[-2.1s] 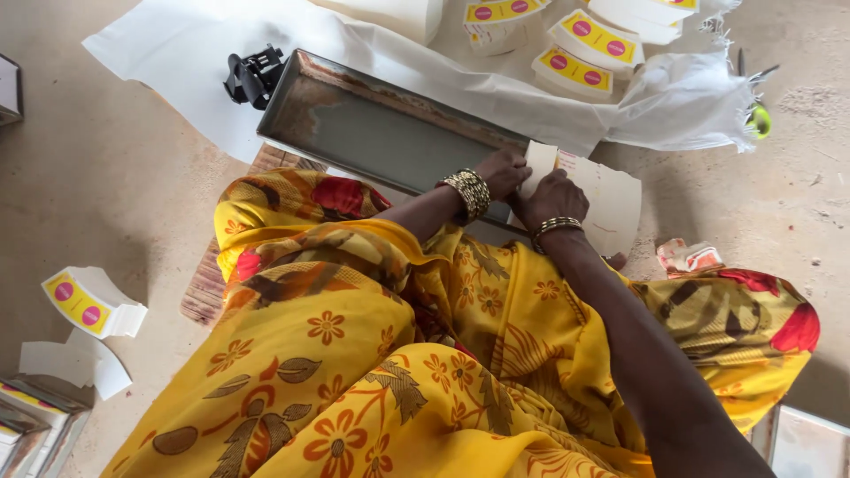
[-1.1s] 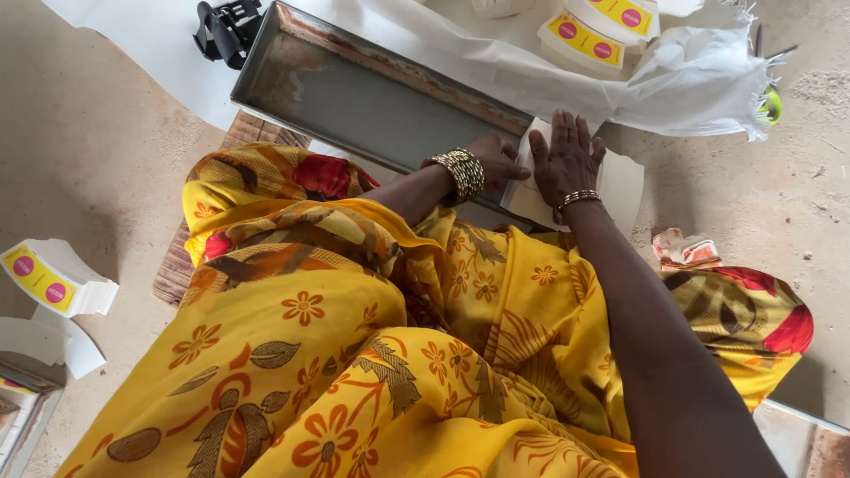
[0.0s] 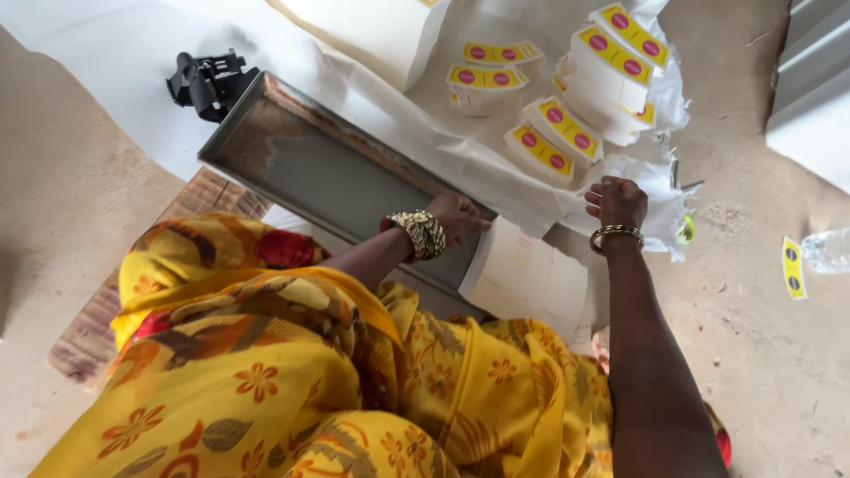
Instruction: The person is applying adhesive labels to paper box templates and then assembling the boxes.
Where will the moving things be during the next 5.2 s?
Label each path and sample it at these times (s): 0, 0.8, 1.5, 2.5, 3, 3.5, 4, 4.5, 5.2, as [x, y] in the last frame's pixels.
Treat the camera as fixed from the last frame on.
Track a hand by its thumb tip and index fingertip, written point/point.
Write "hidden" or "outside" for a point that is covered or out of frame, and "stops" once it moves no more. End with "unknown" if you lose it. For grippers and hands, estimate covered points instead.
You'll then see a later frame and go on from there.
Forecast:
bundle of yellow-printed paper blanks: [567, 129] [565, 126] [560, 127] [420, 190] [404, 195] [411, 192] [401, 192] [409, 192] [432, 211]
left hand: [490, 226]/[475, 223] [491, 232]/[482, 232] [486, 235]/[476, 235] [384, 179]/[400, 159] [380, 198]/[395, 160] [386, 200]/[393, 162] [383, 192]/[391, 157] [383, 185]/[390, 160] [422, 201]/[428, 169]
right hand: [605, 179]/[604, 178] [585, 127]/[587, 142] [575, 132]/[581, 141] [461, 169]/[467, 176] [416, 223]/[421, 171] [411, 200]/[431, 155] [413, 220]/[419, 187] [423, 215]/[436, 193] [427, 241]/[448, 227]

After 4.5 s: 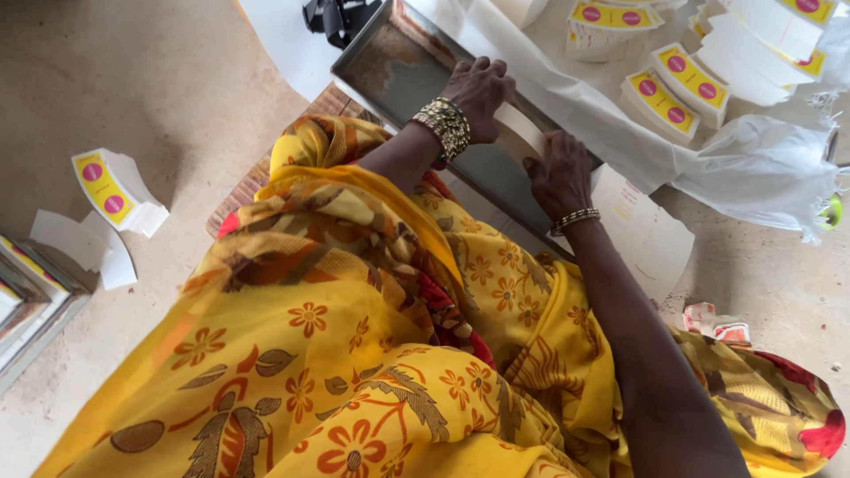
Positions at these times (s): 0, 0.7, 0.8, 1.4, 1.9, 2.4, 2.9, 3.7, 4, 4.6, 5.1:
bundle of yellow-printed paper blanks: [519, 133] [540, 154] [570, 169] [576, 204] [562, 194] hidden hidden hidden hidden hidden hidden
bundle of yellow-printed paper blanks: [661, 102] [661, 102] [661, 102] [661, 102] [661, 102] [661, 102] [661, 102] [658, 103] [656, 98] [652, 100] [645, 93]
left hand: [490, 126]/[502, 100] [528, 148]/[541, 113] [554, 164]/[549, 144] [579, 200]/[576, 184] [550, 205]/[553, 199] [569, 196]/[553, 199] [569, 189]/[547, 190] [567, 189]/[549, 192] [568, 186]/[550, 187] [566, 184]/[551, 181] [567, 176]/[555, 172]
right hand: [526, 164]/[544, 142] [528, 189]/[552, 178] [547, 199]/[576, 194] [600, 196]/[617, 208] [586, 158]/[612, 142] [672, 167]/[677, 165] [706, 157]/[736, 161] [682, 110]/[695, 126] [664, 115]/[693, 133] [657, 120]/[702, 140] [651, 109]/[675, 121]

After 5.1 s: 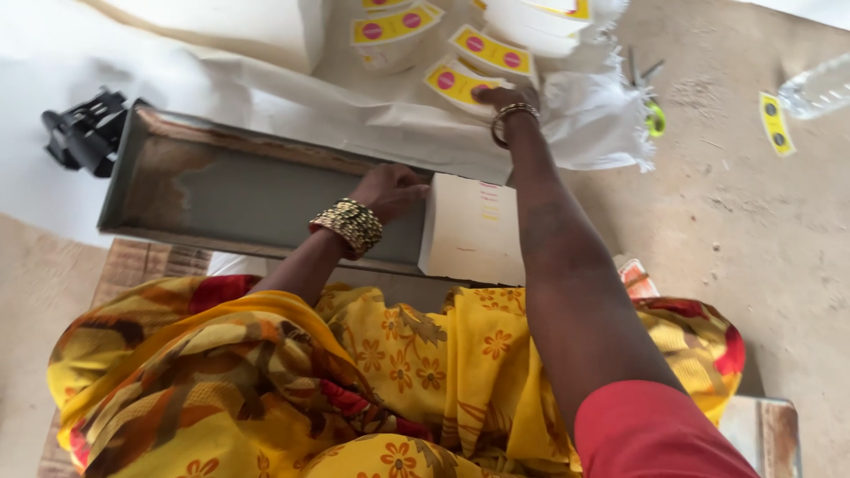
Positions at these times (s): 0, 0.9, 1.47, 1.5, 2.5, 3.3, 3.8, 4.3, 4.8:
bundle of yellow-printed paper blanks: [465, 88] [452, 181] [394, 181] [392, 183] [386, 186] [431, 151] [429, 146] [401, 189] [465, 219]
left hand: [431, 191]/[421, 189] [406, 167]/[411, 153] [372, 203]/[381, 149] [372, 202]/[381, 148] [371, 197]/[372, 144] [420, 174]/[420, 120] [439, 149]/[417, 148] [410, 178]/[390, 175] [479, 208]/[456, 196]
right hand: [481, 94]/[506, 94] [485, 153]/[493, 152] [401, 211]/[397, 163] [402, 212]/[398, 161] [402, 216]/[408, 187] [424, 167]/[447, 154] [423, 179]/[433, 158] [393, 243]/[409, 191] [532, 204]/[547, 193]

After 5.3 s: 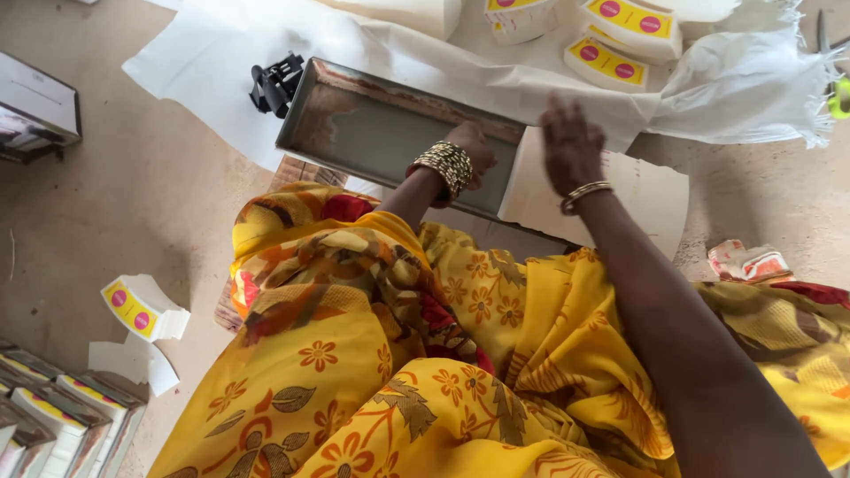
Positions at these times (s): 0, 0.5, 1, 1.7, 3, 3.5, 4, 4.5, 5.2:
bundle of yellow-printed paper blanks: [607, 64] [607, 64] [607, 64] [607, 64] [607, 64] [573, 53] [578, 52] [541, 27] [566, 156]
left hand: [497, 159]/[484, 158] [495, 170]/[498, 180] [559, 167]/[556, 132] [559, 172]/[557, 135] [559, 109]/[536, 85] [549, 110]/[537, 87] [544, 105]/[533, 86] [541, 49]/[527, 71] [567, 165]/[588, 127]
right hand: [542, 125]/[550, 100] [496, 152]/[512, 112] [657, 141]/[652, 129] [603, 163]/[610, 155] [631, 56]/[635, 64] [578, 71]/[606, 67] [583, 71]/[604, 69] [576, 38]/[583, 30] [566, 171]/[573, 129]

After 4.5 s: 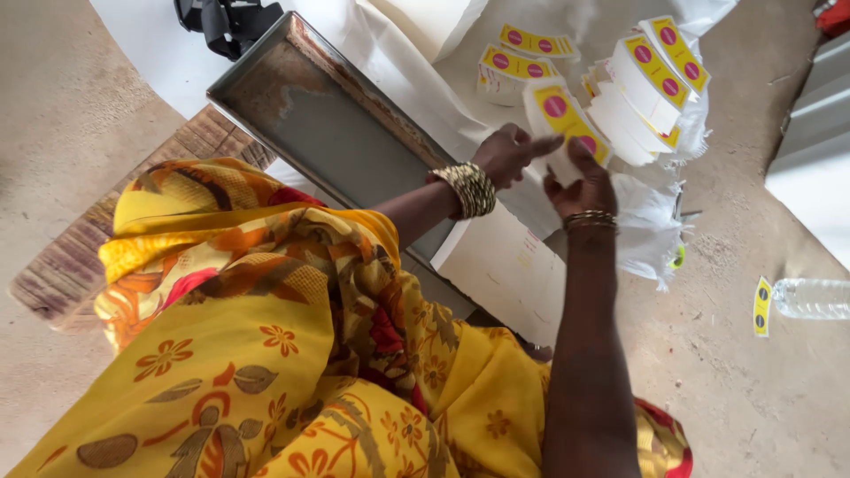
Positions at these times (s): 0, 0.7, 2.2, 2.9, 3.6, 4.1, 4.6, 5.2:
bundle of yellow-printed paper blanks: [567, 126] [551, 235] [546, 253] [542, 206] [481, 207] [482, 235] [488, 231] hidden
left hand: [556, 142]/[529, 149] [531, 243]/[559, 220] [550, 259]/[567, 233] [519, 202]/[521, 191] [458, 229]/[451, 218] [476, 239]/[460, 234] [471, 265]/[457, 241] [497, 222]/[481, 203]
right hand: [576, 145]/[579, 141] [534, 250]/[557, 220] [545, 274]/[565, 260] [549, 224]/[566, 208] [497, 235]/[491, 223] [515, 195]/[536, 180] [511, 192]/[527, 174] [683, 154]/[694, 152]

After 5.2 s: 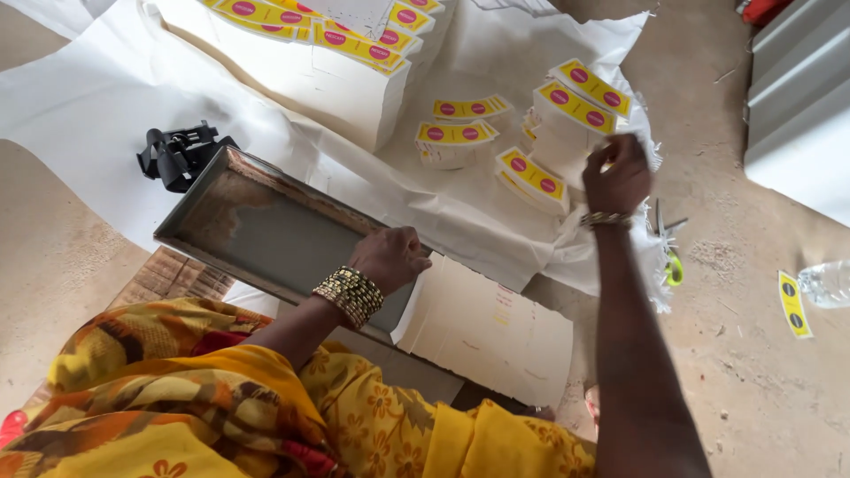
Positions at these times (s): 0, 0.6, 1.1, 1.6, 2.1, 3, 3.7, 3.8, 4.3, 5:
bundle of yellow-printed paper blanks: [576, 108] [565, 93] [574, 99] [574, 96] [593, 85] [371, 272] [358, 248] [362, 248] [361, 248] [364, 236]
left hand: [428, 266]/[411, 252] [434, 255]/[418, 247] [437, 255]/[422, 243] [437, 253]/[424, 241] [436, 242]/[424, 228] [359, 243]/[360, 201] [341, 248]/[358, 184] [345, 243]/[358, 185] [350, 248]/[352, 196] [354, 227]/[366, 183]
right hand: [596, 149]/[604, 145] [545, 111]/[566, 63] [537, 104]/[566, 54] [547, 95]/[559, 77] [613, 59]/[655, 31] [390, 284]/[418, 199] [383, 259]/[392, 206] [379, 261]/[390, 204] [381, 252]/[407, 184] [383, 265]/[396, 201]

